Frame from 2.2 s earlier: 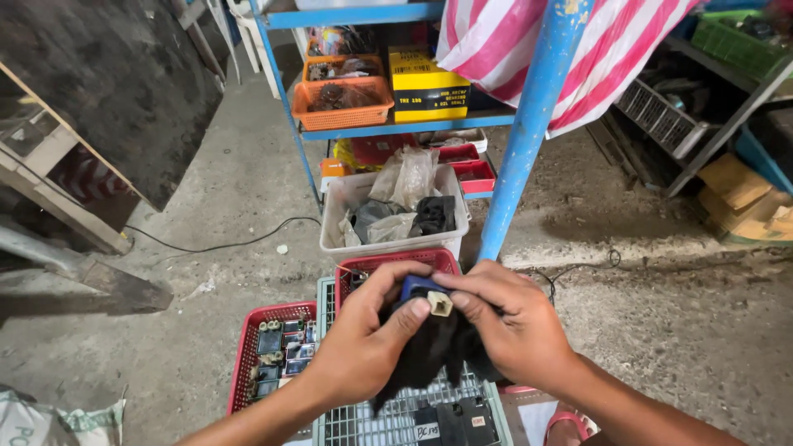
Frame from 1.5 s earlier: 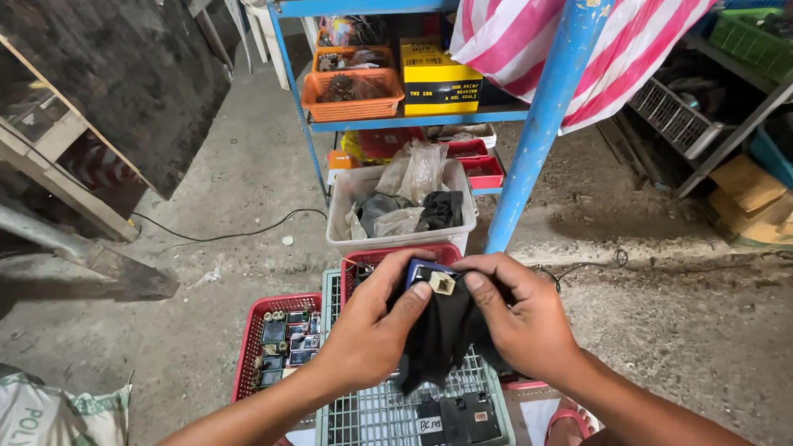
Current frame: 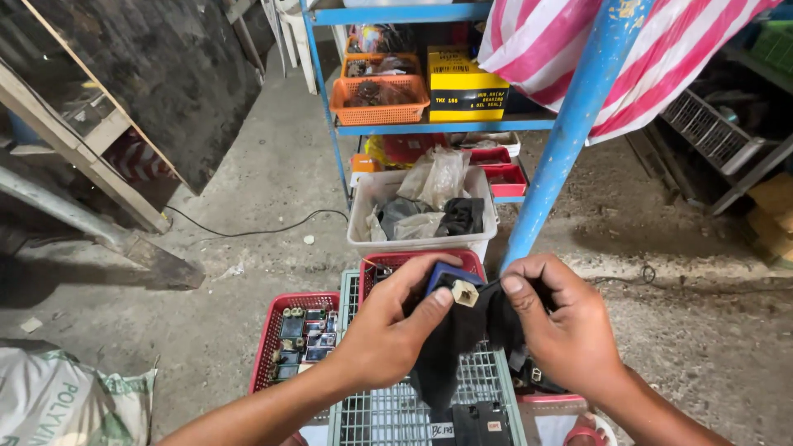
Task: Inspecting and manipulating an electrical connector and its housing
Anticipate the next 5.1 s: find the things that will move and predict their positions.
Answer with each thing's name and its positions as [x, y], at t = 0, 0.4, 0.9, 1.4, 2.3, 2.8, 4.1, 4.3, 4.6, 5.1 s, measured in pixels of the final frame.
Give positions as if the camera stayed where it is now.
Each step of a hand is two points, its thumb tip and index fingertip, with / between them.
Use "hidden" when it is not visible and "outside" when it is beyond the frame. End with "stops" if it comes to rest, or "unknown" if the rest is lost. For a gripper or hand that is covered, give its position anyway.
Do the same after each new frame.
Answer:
blue electronic module with white connector: [452, 285] [451, 294] [461, 306] [463, 306] [455, 306] [455, 302] [461, 313] [461, 314] [460, 310] [455, 314]
black cloth: [463, 337] [448, 350] [482, 339] [473, 359] [471, 357] [485, 331] [492, 350] [509, 340] [484, 351] [470, 374]
left hand: [452, 292]/[464, 265] [438, 281]/[448, 279] [459, 320]/[469, 281] [457, 313]/[478, 286] [452, 304]/[467, 297] [451, 314]/[467, 281] [458, 329]/[473, 299] [457, 340]/[473, 278] [457, 322]/[471, 291] [445, 302]/[459, 299]
right hand: [513, 282]/[509, 287] [478, 316]/[478, 306] [527, 273]/[531, 275] [512, 286]/[517, 288] [500, 297]/[496, 302] [524, 277]/[520, 281] [508, 294]/[519, 310] [515, 290]/[520, 301] [507, 299]/[511, 315] [488, 344]/[495, 353]

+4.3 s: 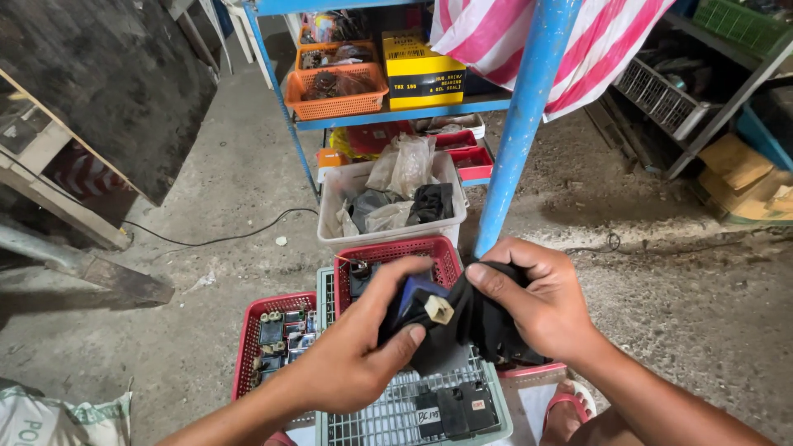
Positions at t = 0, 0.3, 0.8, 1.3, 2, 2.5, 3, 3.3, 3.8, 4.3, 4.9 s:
blue electronic module with white connector: [421, 301] [419, 297] [412, 302] [422, 310] [423, 315] [418, 316] [418, 302] [416, 298] [414, 314] [417, 300] [410, 314]
black cloth: [473, 321] [449, 335] [434, 359] [439, 356] [436, 365] [436, 365] [481, 313] [467, 320] [423, 363] [464, 315] [419, 377]
left hand: [418, 328]/[431, 264] [415, 309]/[430, 277] [400, 292]/[418, 286] [416, 313]/[432, 294] [413, 312]/[437, 297] [410, 297]/[421, 296] [421, 317]/[435, 277] [409, 306]/[427, 278] [403, 285]/[415, 292] [408, 307]/[424, 277] [393, 298]/[419, 293]
right hand: [475, 271]/[481, 281] [467, 281]/[473, 296] [449, 328]/[458, 336] [462, 292]/[477, 312] [465, 301]/[477, 317] [456, 319]/[466, 329] [490, 257]/[497, 278] [483, 267]/[492, 285] [453, 316]/[464, 331] [493, 255]/[502, 280] [447, 338]/[463, 349]

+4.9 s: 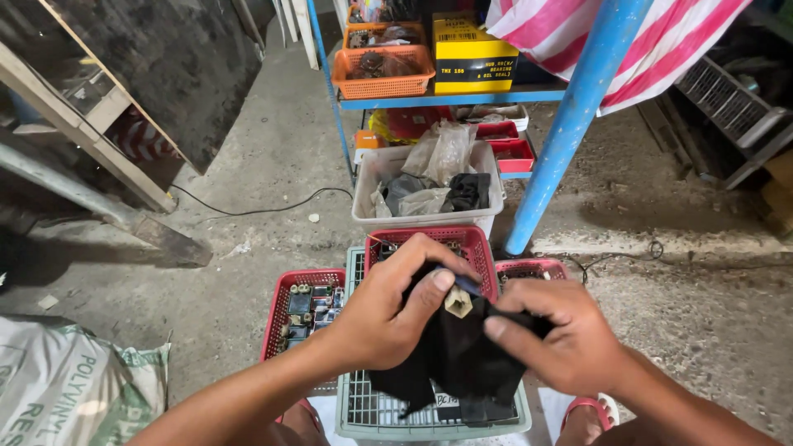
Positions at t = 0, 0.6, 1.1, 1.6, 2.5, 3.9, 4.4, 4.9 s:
blue electronic module with white connector: [460, 292] [462, 292] [446, 278] [449, 296] [451, 297] [443, 257] [415, 249] [440, 286]
black cloth: [458, 356] [497, 316] [550, 285] [482, 299] [472, 297] [453, 289] [420, 288] [459, 287]
left hand: [446, 274]/[468, 274] [450, 291]/[467, 273] [449, 299]/[456, 245] [466, 311]/[474, 279] [469, 309]/[497, 276] [424, 229]/[461, 232] [392, 204]/[454, 232] [440, 234]/[468, 267]
right hand: [490, 321]/[505, 334] [528, 262]/[535, 276] [598, 222]/[595, 255] [512, 325]/[466, 277] [477, 355]/[469, 284] [444, 326]/[465, 249] [429, 379]/[430, 294] [451, 308]/[460, 271]

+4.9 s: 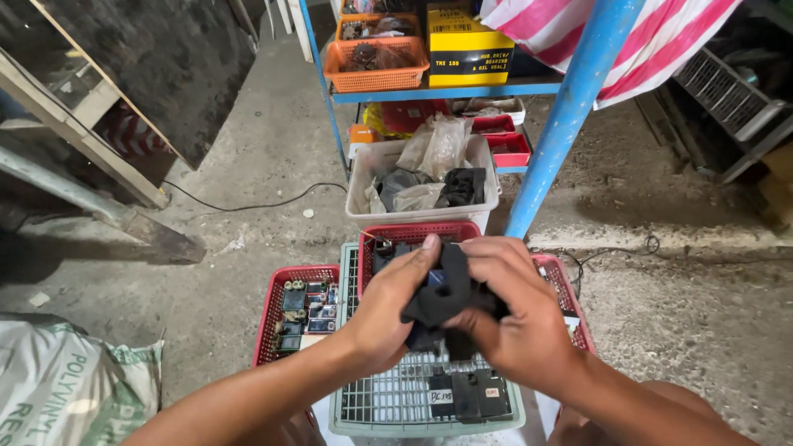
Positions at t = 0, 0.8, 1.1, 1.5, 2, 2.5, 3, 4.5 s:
blue electronic module with white connector: [432, 291] [442, 310] [444, 283] [424, 144] [441, 194] [454, 196] [442, 223] [427, 281]
black cloth: [451, 294] [478, 283] [508, 250] [443, 150] [485, 176] [474, 166] [482, 199] [466, 317]
left hand: [432, 238]/[461, 271] [435, 229]/[464, 265] [444, 222]/[478, 228] [398, 68]/[441, 87] [426, 125]/[456, 119] [442, 131]/[473, 140] [425, 161]/[457, 181] [451, 295]/[455, 235]
right hand: [443, 315]/[453, 277] [485, 294]/[460, 270] [507, 242]/[493, 222] [435, 187]/[448, 133] [475, 163]/[469, 142] [512, 184]/[484, 166] [484, 218]/[481, 184] [468, 277]/[463, 255]

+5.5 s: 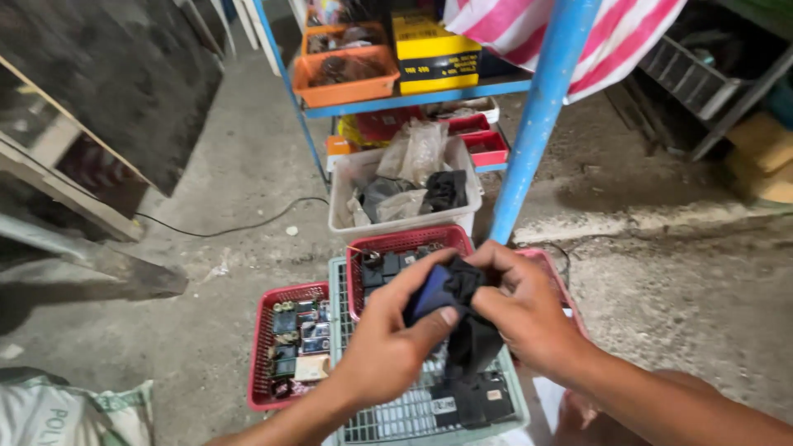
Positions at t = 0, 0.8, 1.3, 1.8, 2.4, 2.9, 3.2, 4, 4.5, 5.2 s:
blue electronic module with white connector: [431, 294] [428, 301] [421, 286] [435, 289] [431, 293] [436, 303] [428, 292] [426, 290] [433, 290] [412, 289]
black cloth: [471, 322] [474, 334] [471, 319] [475, 315] [477, 317] [471, 330] [459, 342] [465, 351] [473, 334] [445, 343]
left hand: [455, 312]/[453, 255] [451, 317]/[454, 258] [438, 299]/[449, 256] [458, 308]/[460, 255] [452, 315]/[457, 257] [458, 325]/[462, 265] [449, 317]/[457, 259] [452, 309]/[452, 256] [431, 289]/[457, 259] [399, 259]/[423, 236]
right hand: [472, 294]/[466, 279] [473, 303]/[472, 298] [466, 293]/[461, 288] [478, 293]/[474, 290] [468, 295]/[462, 287] [470, 297]/[472, 292] [479, 304]/[465, 292] [467, 298]/[470, 292] [459, 308]/[460, 288] [463, 297]/[446, 267]

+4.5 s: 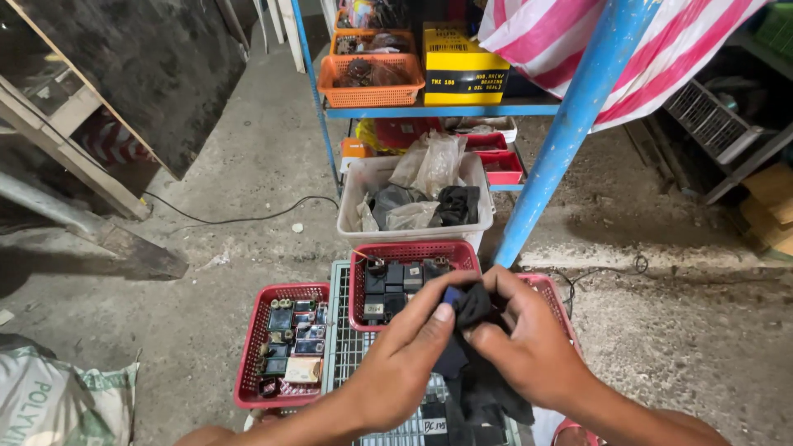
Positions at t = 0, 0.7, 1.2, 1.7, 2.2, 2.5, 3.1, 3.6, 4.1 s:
blue electronic module with white connector: [451, 310] [426, 306] [428, 301] [439, 306] [432, 300] [430, 306] [431, 301] [434, 312] [431, 306]
black cloth: [483, 359] [456, 367] [455, 330] [467, 357] [452, 347] [453, 355] [465, 325] [457, 303] [459, 351]
left hand: [450, 309]/[477, 280] [417, 274]/[443, 253] [425, 277]/[445, 260] [427, 275]/[450, 261] [414, 267]/[440, 255] [422, 273]/[444, 261] [426, 271]/[445, 258] [431, 283]/[445, 273] [421, 273]/[439, 263]
right hand: [471, 331]/[474, 310] [479, 320]/[464, 288] [453, 342]/[448, 313] [476, 319]/[469, 298] [458, 339]/[447, 319] [469, 315]/[460, 295] [482, 309]/[453, 304] [472, 332]/[447, 315] [472, 316]/[453, 304]

